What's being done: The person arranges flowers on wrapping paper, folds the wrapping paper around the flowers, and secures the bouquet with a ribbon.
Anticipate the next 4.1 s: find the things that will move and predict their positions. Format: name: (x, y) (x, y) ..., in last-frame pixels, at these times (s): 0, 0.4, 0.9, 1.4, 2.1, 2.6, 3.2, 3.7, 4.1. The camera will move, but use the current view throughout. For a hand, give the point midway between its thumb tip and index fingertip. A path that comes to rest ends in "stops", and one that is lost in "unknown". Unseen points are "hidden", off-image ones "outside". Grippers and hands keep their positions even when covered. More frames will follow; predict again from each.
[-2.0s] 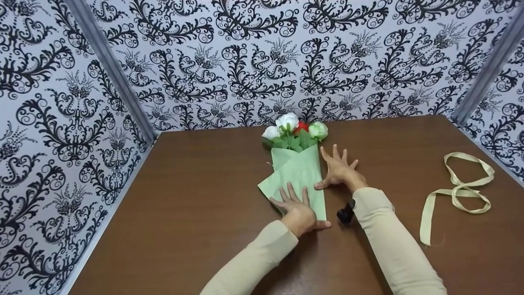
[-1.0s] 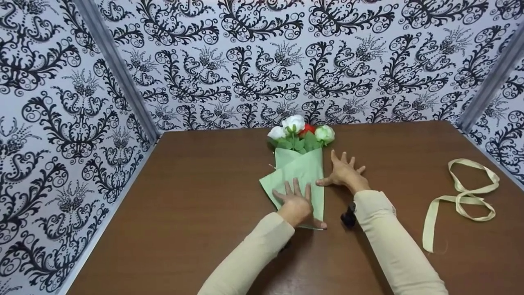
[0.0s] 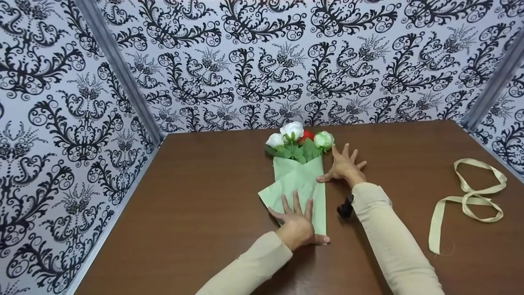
rose bouquet wrapped in green paper: (300, 180) (300, 180) (300, 180) (300, 180) (300, 180) (300, 180) (300, 180) (299, 180) (290, 176)
right hand: (326, 163) (330, 158) (329, 155) (329, 156) (326, 161) (327, 158) (341, 155) (389, 157) (428, 168)

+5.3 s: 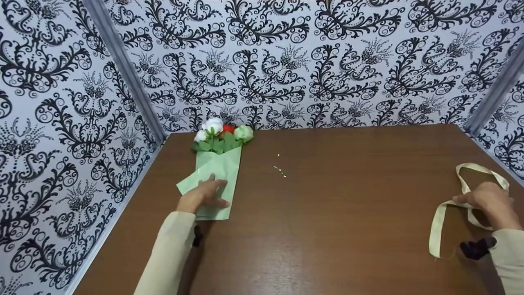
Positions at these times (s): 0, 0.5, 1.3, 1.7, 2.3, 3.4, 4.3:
pale yellow ribbon: (470, 197) (443, 200) (393, 206) (354, 207) (323, 200) (324, 213) (285, 171)
left hand: (229, 195) (220, 193) (294, 187) (315, 181) (311, 195) (320, 198) (280, 178)

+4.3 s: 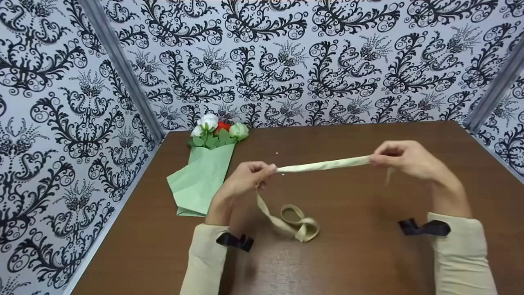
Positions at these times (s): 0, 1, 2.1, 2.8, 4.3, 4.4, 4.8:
pale yellow ribbon: (280, 170) (291, 184) (321, 204) (320, 221) (321, 227) stops
left hand: (278, 176) (255, 201) (192, 223) (173, 227) (165, 210) (167, 207) (172, 199)
right hand: (370, 163) (403, 161) (443, 192) (459, 222) unknown

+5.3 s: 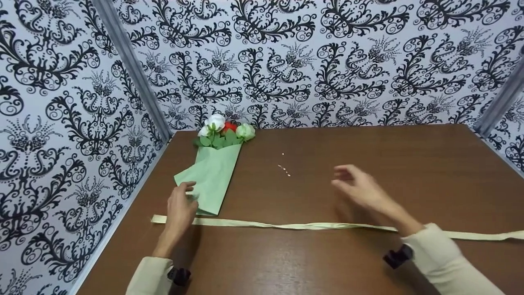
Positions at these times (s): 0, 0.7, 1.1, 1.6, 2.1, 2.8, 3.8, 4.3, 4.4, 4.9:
rose bouquet wrapped in green paper: (214, 164) (214, 164) (214, 164) (214, 164) (214, 164) (222, 164) (229, 162) (231, 160) stops
left hand: (196, 193) (204, 181) (198, 185) (196, 187) (197, 188) (211, 189) (216, 184) (215, 179) (216, 179) (211, 185)
right hand: (336, 178) (281, 184) (257, 184) (236, 184) (229, 183) (232, 178) (235, 183) (238, 181) stops

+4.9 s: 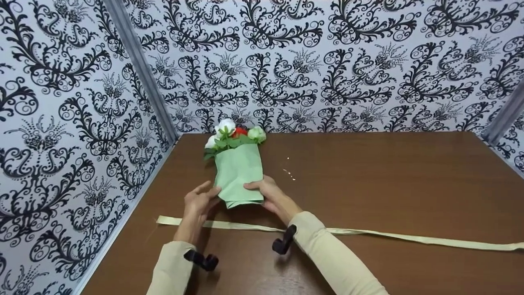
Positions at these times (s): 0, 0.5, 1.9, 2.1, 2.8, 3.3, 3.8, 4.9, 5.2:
rose bouquet wrapped in green paper: (238, 162) (239, 163) (287, 140) (296, 141) (334, 147) (339, 153) (332, 173) (323, 204) (325, 207)
left hand: (217, 187) (225, 187) (277, 172) (288, 170) (309, 169) (318, 172) (316, 181) (301, 202) (300, 205)
right hand: (245, 184) (246, 186) (295, 167) (306, 165) (345, 159) (351, 163) (348, 178) (332, 204) (333, 206)

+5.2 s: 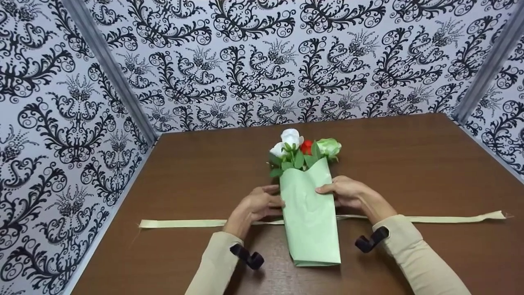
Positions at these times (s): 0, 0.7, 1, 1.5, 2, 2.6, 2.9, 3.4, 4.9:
pale yellow ribbon: (342, 216) (342, 216) (342, 216) (342, 216) (342, 212) (341, 208) (341, 206) (341, 206) (327, 188)
left hand: (284, 197) (285, 201) (284, 207) (265, 228) (258, 209) (251, 190) (257, 186) (267, 178) (295, 177)
right hand: (316, 195) (322, 194) (330, 189) (368, 222) (379, 218) (386, 194) (380, 184) (361, 175) (316, 171)

